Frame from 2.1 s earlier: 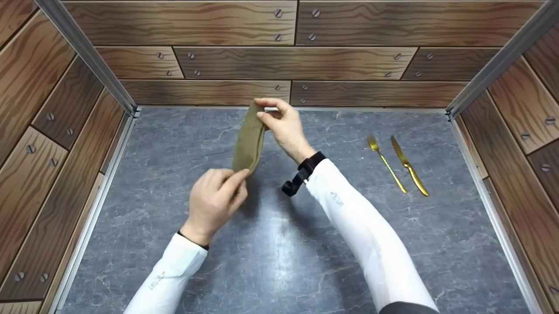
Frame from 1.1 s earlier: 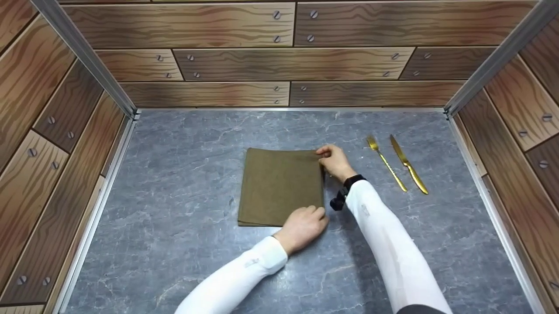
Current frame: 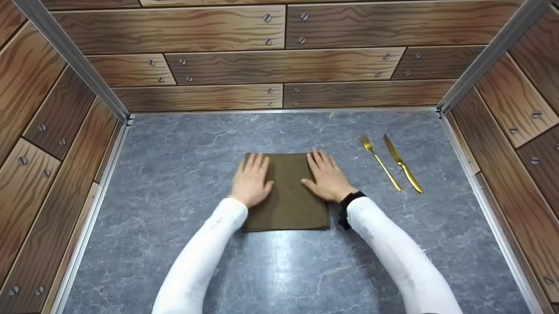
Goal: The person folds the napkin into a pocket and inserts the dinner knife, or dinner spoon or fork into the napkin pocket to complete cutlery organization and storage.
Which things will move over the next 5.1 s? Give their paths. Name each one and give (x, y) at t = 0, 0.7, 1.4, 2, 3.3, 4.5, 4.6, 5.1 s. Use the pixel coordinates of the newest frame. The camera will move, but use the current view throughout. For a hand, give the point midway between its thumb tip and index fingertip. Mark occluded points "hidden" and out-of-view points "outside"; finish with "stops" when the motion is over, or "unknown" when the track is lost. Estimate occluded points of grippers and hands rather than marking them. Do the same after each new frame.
left hand: (281, 174) (274, 177) (275, 178) (279, 212) (273, 174) (270, 220) stops
right hand: (313, 170) (314, 175) (314, 174) (310, 207) (323, 229) (325, 168) stops

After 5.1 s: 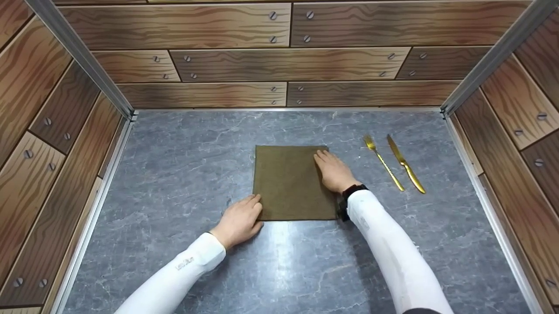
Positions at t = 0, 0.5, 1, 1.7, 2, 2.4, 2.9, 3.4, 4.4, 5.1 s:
olive green cloth napkin: (293, 182) (293, 183) (294, 182) (293, 176) (293, 172) stops
left hand: (269, 219) (269, 217) (266, 211) (265, 200) (265, 190) (266, 185) (266, 179) (265, 178) (266, 178) (290, 180)
right hand: (328, 168) (322, 207) (331, 217) (332, 206) (333, 195) (333, 188) (334, 184) (334, 176) stops

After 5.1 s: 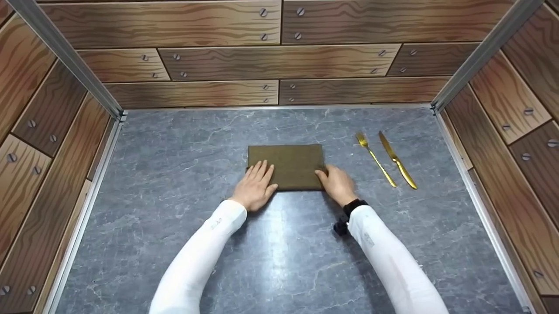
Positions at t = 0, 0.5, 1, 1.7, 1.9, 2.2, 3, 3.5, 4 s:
right hand: (328, 174) (328, 175) (292, 190) (303, 187) (307, 186) (309, 186) (312, 181) (331, 165) (330, 160)

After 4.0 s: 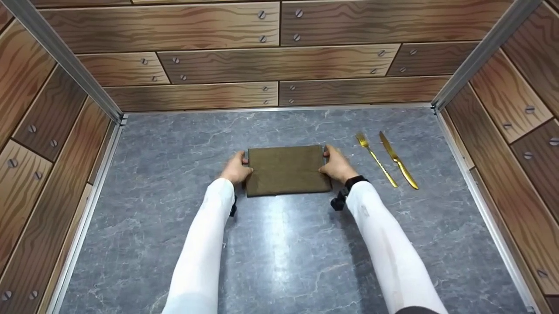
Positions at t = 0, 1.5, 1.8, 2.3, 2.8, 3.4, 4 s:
olive green cloth napkin: (287, 170) (288, 177) (289, 180) stops
left hand: (257, 165) (266, 181) (267, 188) (266, 193) (266, 195) (292, 194) (292, 197)
right hand: (331, 161) (329, 168) (328, 180) (331, 189) (330, 191) (327, 190) (299, 190)

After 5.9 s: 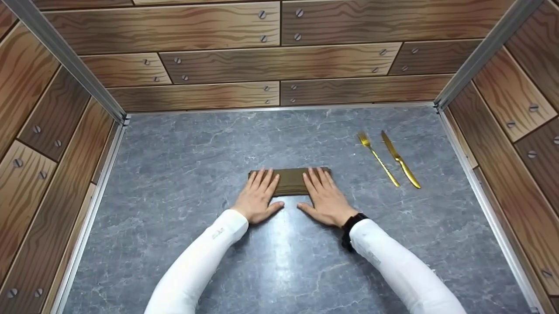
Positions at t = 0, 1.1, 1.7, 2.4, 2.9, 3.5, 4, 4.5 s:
olive green cloth napkin: (291, 181) (299, 182) stops
left hand: (289, 192) (274, 193) (277, 183) (276, 184) (276, 185) stops
right hand: (309, 192) (320, 190) (288, 189) (289, 177) (290, 178) (286, 184) (284, 187) (283, 191)

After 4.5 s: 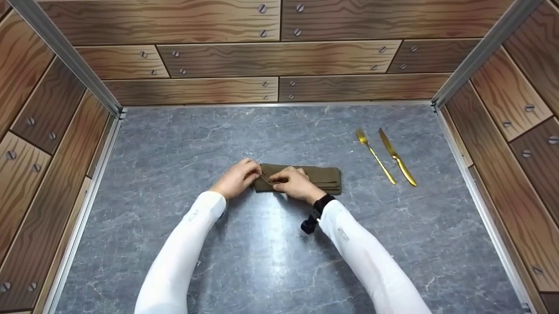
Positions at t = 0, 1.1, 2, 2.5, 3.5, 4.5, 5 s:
left hand: (269, 179) (271, 177) (271, 177) (273, 178) (288, 174) unknown
right hand: (280, 187) (279, 180) (278, 185) (282, 181) (309, 175) (322, 180) (337, 168)

